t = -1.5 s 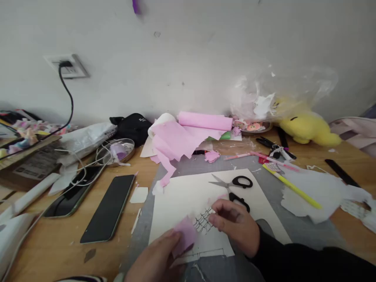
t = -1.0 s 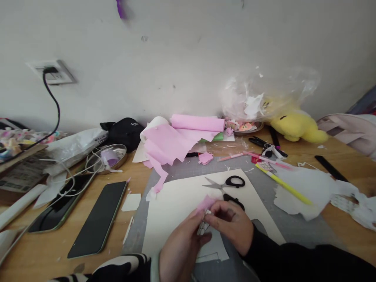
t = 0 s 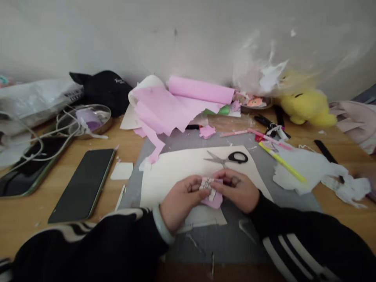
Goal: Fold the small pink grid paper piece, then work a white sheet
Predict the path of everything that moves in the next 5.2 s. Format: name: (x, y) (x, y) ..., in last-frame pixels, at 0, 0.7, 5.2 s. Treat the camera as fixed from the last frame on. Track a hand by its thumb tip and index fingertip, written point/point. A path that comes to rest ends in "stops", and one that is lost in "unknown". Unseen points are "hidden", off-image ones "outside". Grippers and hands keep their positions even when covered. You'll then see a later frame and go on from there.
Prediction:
small pink and white grid paper piece: (210, 192) (210, 191) (213, 168)
left hand: (213, 192)/(215, 183) (211, 190)/(215, 181) (218, 169)/(213, 163)

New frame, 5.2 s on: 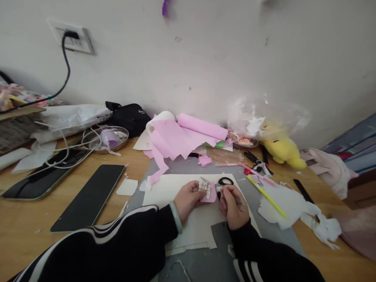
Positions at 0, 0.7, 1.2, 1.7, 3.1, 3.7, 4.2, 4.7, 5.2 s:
small pink and white grid paper piece: (207, 191) (208, 198) (207, 200) (208, 201) (205, 203) stops
left hand: (210, 192)/(207, 187) (215, 202)/(209, 194) (212, 195)/(209, 195) (213, 197)/(210, 195) (211, 199)/(207, 200) (212, 199)/(208, 200) (213, 201)/(209, 202) (211, 198)/(207, 199) (211, 198)/(207, 200)

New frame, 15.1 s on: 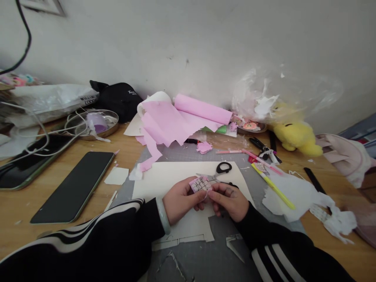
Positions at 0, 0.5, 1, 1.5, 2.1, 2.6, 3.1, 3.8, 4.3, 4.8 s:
small pink and white grid paper piece: (200, 186) (201, 186) (200, 190) (202, 194) stops

